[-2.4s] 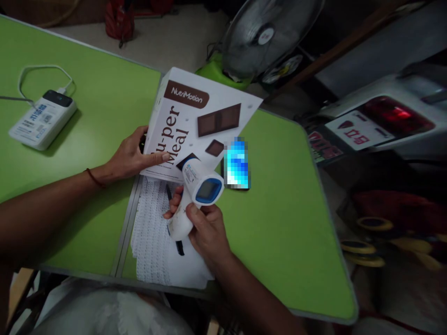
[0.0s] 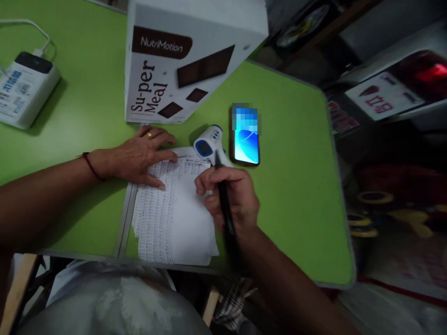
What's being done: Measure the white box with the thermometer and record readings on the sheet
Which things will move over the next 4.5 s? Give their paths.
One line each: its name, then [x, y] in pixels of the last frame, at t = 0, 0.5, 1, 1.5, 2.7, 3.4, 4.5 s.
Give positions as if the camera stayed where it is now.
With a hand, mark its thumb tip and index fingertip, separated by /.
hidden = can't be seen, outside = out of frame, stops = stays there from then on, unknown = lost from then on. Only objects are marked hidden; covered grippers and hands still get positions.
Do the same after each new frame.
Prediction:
black pen: [225, 205] [248, 197] [249, 213] [234, 188] [230, 189] [230, 190] [237, 190]
left hand: [163, 190]/[174, 163] [163, 191]/[174, 162] [166, 191]/[176, 162] [168, 186]/[176, 161] [159, 158]/[173, 157] [164, 171]/[172, 158] [165, 171]/[172, 157]
right hand: [203, 195]/[207, 186] [200, 178]/[202, 177] [199, 182]/[200, 178] [188, 169]/[185, 168] [183, 176]/[185, 180] [184, 176]/[185, 181] [189, 175]/[191, 179]

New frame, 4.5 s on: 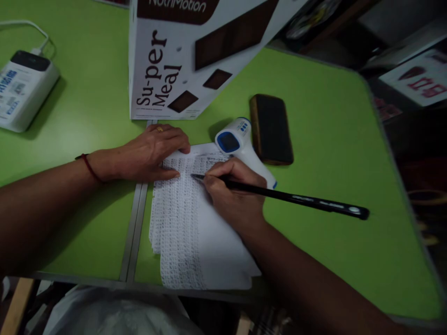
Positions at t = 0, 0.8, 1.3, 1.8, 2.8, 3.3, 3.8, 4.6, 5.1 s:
black pen: [279, 195] [276, 197] [269, 199] [271, 200] [277, 202] [270, 201] [274, 201] [278, 203] [285, 201]
right hand: [207, 177]/[210, 183] [203, 179]/[207, 186] [200, 181]/[204, 187] [201, 181]/[206, 187] [203, 180]/[211, 188] [198, 184]/[203, 189] [199, 184]/[206, 188] [202, 185]/[209, 191] [204, 182]/[212, 188]

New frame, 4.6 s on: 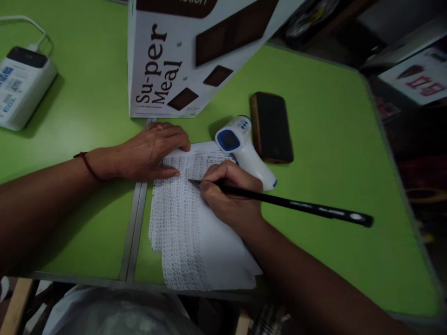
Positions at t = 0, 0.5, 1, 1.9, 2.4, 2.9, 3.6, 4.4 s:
white NutriMotion box: [196, 46] [196, 46] [196, 46] [188, 32] [212, 86] [217, 97] stops
white and blue infrared thermometer: [242, 144] [242, 144] [242, 144] [233, 147] [324, 155] [279, 148] [269, 149] [262, 151]
black pen: [279, 201] [286, 199] [271, 210] [197, 223] stops
left hand: [176, 173]/[186, 156] [175, 172]/[185, 155] [175, 171]/[186, 155] [158, 98]/[127, 24] [169, 135]/[163, 88] [177, 143]/[166, 94] stops
right hand: [202, 184]/[209, 189] [204, 181]/[212, 187] [203, 178]/[200, 177] [227, 168]/[233, 158] [255, 183]/[231, 160] [244, 179]/[215, 176] [238, 177]/[209, 173] [237, 181]/[207, 172]

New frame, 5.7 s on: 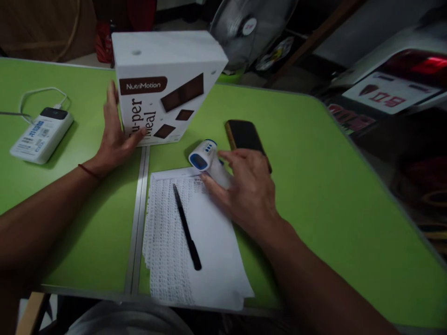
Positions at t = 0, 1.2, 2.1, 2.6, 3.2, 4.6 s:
black pen: [187, 227] [245, 206] [232, 207] [233, 210] [236, 208] [233, 211]
right hand: [199, 178]/[208, 163] [196, 189]/[192, 188] [188, 194]/[189, 199] [190, 196]/[190, 201] [192, 196]/[192, 200] [189, 198]/[189, 203]

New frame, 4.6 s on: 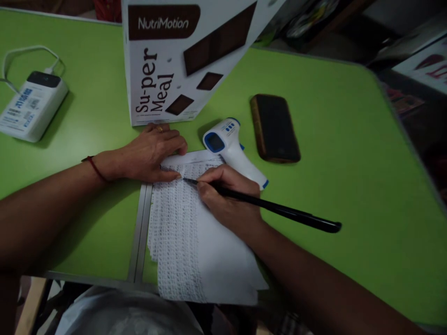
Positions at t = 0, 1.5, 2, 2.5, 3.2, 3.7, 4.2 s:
black pen: [262, 203] [270, 204] [275, 202] [274, 203] [263, 204] [267, 204] [270, 205]

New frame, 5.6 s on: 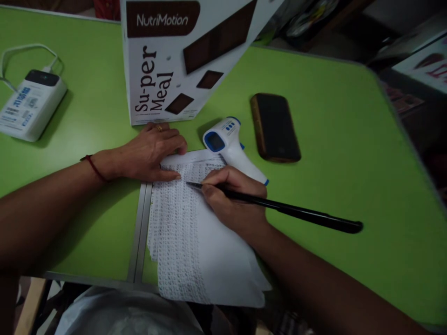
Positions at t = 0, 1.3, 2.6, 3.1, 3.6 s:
black pen: [274, 206] [272, 204] [279, 204] [289, 210] [267, 206]

